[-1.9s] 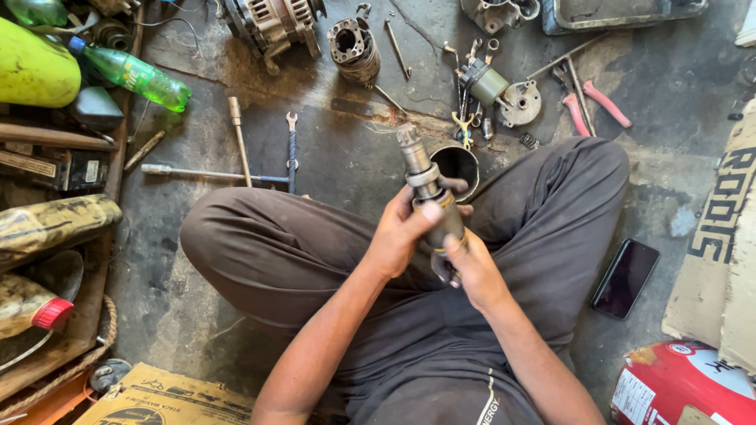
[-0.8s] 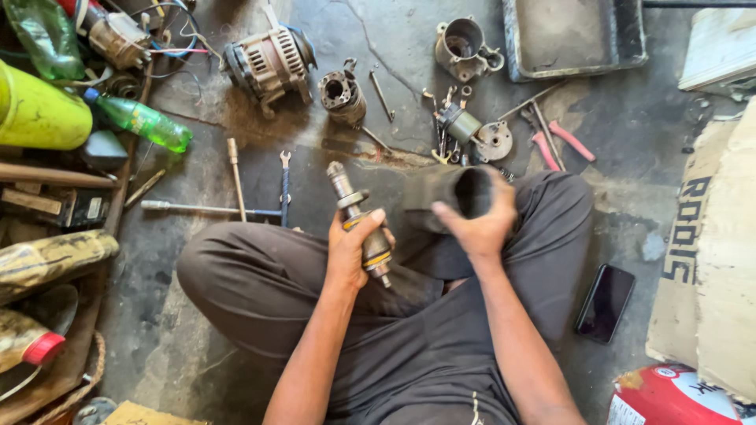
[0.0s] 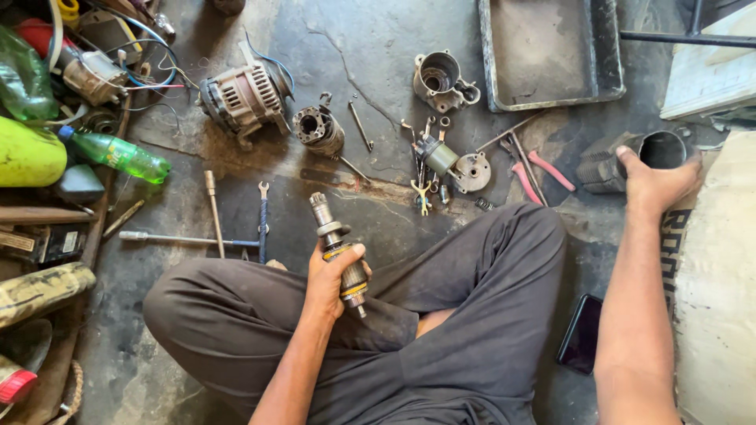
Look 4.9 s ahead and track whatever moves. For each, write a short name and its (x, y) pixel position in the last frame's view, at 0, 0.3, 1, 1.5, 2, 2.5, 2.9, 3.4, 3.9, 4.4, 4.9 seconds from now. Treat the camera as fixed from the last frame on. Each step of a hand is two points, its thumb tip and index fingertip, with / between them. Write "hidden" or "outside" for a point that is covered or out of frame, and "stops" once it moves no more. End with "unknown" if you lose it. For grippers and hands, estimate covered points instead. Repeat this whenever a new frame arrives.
metal starter armature with yellow bands: (340, 255) (342, 253) (307, 280) (215, 309) (301, 314) (273, 273) (289, 264) (289, 262) (330, 268) (365, 230) (373, 235)
black rectangular tray: (549, 41) (549, 41) (602, 22) (380, 238) (374, 256) (388, 244) (401, 212) (409, 204) (402, 239) (389, 236) (389, 231)
left hand: (359, 248)/(347, 230) (361, 249)/(348, 228) (326, 276)/(307, 256) (226, 309)/(198, 258) (323, 312)/(291, 265) (284, 265)/(276, 245) (290, 247)/(291, 240) (309, 265)/(274, 221) (343, 285)/(316, 229) (363, 238)/(374, 190) (382, 246)/(378, 204)
right hand: (618, 140)/(705, 133) (594, 93)/(595, 97) (593, 112)/(592, 123) (465, 257)/(471, 250) (446, 263)/(454, 266) (468, 260)/(476, 240) (481, 232)/(492, 214) (486, 216)/(495, 193) (481, 228)/(486, 206) (474, 229)/(487, 210) (472, 225)/(483, 211)

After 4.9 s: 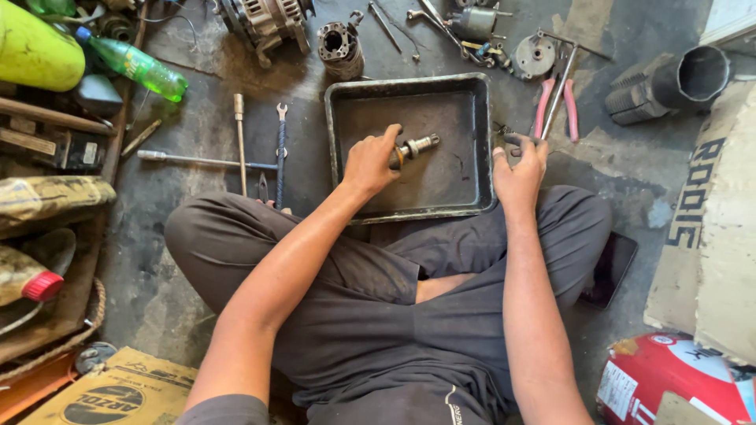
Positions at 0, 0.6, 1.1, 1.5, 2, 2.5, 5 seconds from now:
metal starter armature with yellow bands: (392, 157) (405, 159) (403, 162) (405, 167) (408, 167) (411, 165) hidden
left hand: (401, 170)/(399, 122) (409, 177)/(404, 135) (410, 182)/(388, 151) (416, 184)/(391, 165) (418, 185)/(392, 165) (424, 183)/(396, 159) (499, 123)/(492, 102)
right hand: (496, 142)/(508, 126) (492, 141)/(502, 125) (475, 136)/(481, 122) stops

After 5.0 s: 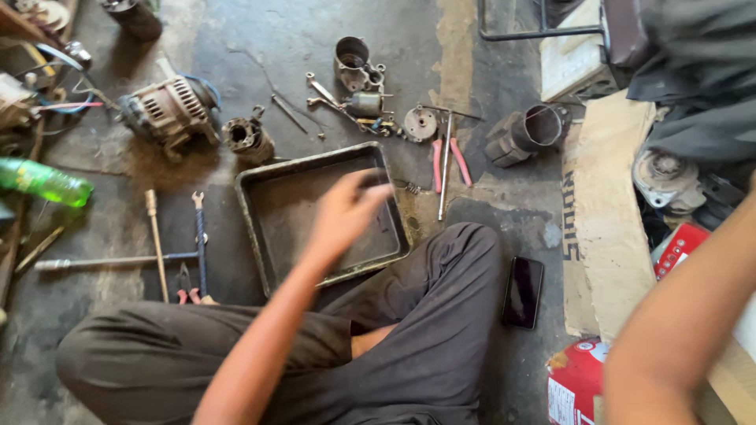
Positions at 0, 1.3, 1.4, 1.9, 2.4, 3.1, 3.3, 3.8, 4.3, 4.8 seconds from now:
dark grey cloth with drawstring: hidden (606, 122) (607, 128) (577, 112) hidden hidden hidden hidden hidden hidden
grimy yellowish oil bottle: outside outside outside outside outside outside outside outside (369, 223) (381, 249)
maroon bottle cap: outside outside outside outside outside outside outside outside (365, 217) (350, 254)
left hand: (389, 190)/(383, 172) (661, 132)/(636, 120) (648, 112)/(626, 110) (671, 234)/(675, 224) (180, 329)/(180, 293) outside outside outside (337, 285)/(318, 209) (356, 279)/(364, 229)

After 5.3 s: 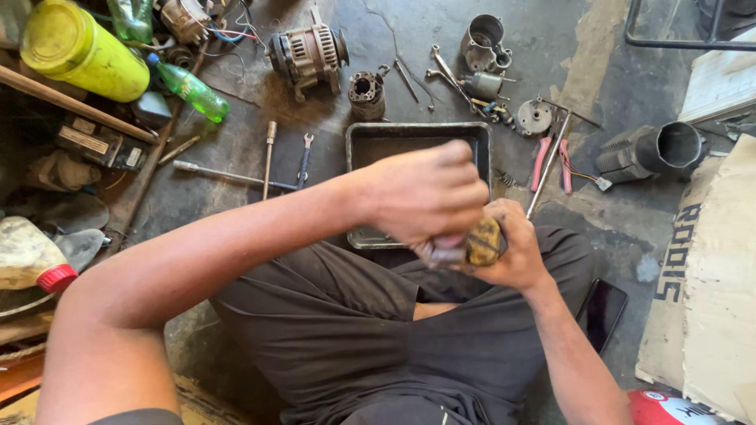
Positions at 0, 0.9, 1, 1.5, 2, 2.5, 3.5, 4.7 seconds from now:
grimy yellowish oil bottle: (476, 241) (474, 201) (475, 201) (481, 195) (482, 193) (483, 192) (502, 190) (495, 189)
maroon bottle cap: (448, 244) (446, 181) (440, 179) (434, 176) (433, 172) (435, 170) (375, 164) (376, 161)
left hand: (454, 245)/(456, 211) (457, 171)/(436, 150) (450, 196)/(451, 160) (457, 200)/(445, 154) (454, 197)/(451, 147) (451, 187)/(448, 147) (382, 166)/(378, 172) (386, 165)/(379, 167)
right hand: (454, 264)/(480, 218) (460, 226)/(490, 194) (461, 225)/(491, 193) (468, 220)/(501, 182) (471, 216)/(501, 181) (472, 216)/(503, 181) (504, 217)/(524, 181) (502, 215)/(518, 180)

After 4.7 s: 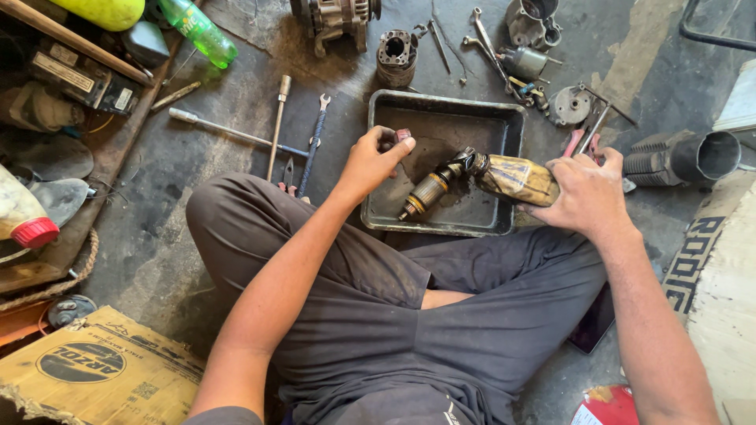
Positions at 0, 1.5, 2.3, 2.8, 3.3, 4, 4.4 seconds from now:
right hand: (526, 209)/(549, 174) (538, 212)/(562, 176) (538, 214)/(563, 175) (539, 213)/(563, 177) stops

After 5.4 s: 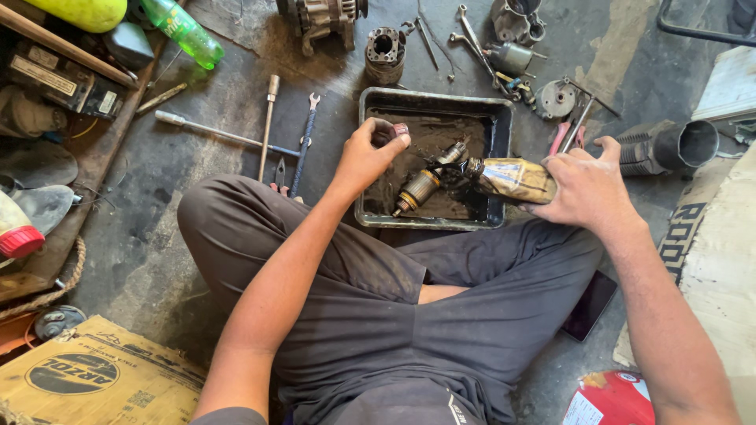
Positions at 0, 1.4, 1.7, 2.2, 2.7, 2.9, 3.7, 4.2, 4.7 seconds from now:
grimy yellowish oil bottle: (516, 179) (516, 177) (514, 177) (514, 177) (514, 177) (514, 176) (485, 176) (478, 194) (474, 193)
maroon bottle cap: (400, 130) (404, 133) (404, 133) (405, 134) (409, 137) (410, 137) (461, 133) (491, 164) (470, 154)
left hand: (406, 138)/(395, 134) (408, 141)/(401, 131) (407, 140)/(402, 132) (407, 141)/(401, 133) (412, 145)/(406, 135) (412, 145)/(406, 134) (495, 139)/(446, 127) (475, 175)/(510, 166) (504, 161)/(456, 146)
right hand: (529, 208)/(552, 171) (527, 208)/(552, 173) (526, 210)/(551, 175) (525, 208)/(551, 175) (525, 210)/(551, 174) (526, 208)/(552, 173) (467, 201)/(511, 177) (455, 212)/(495, 192) (456, 212)/(496, 197)

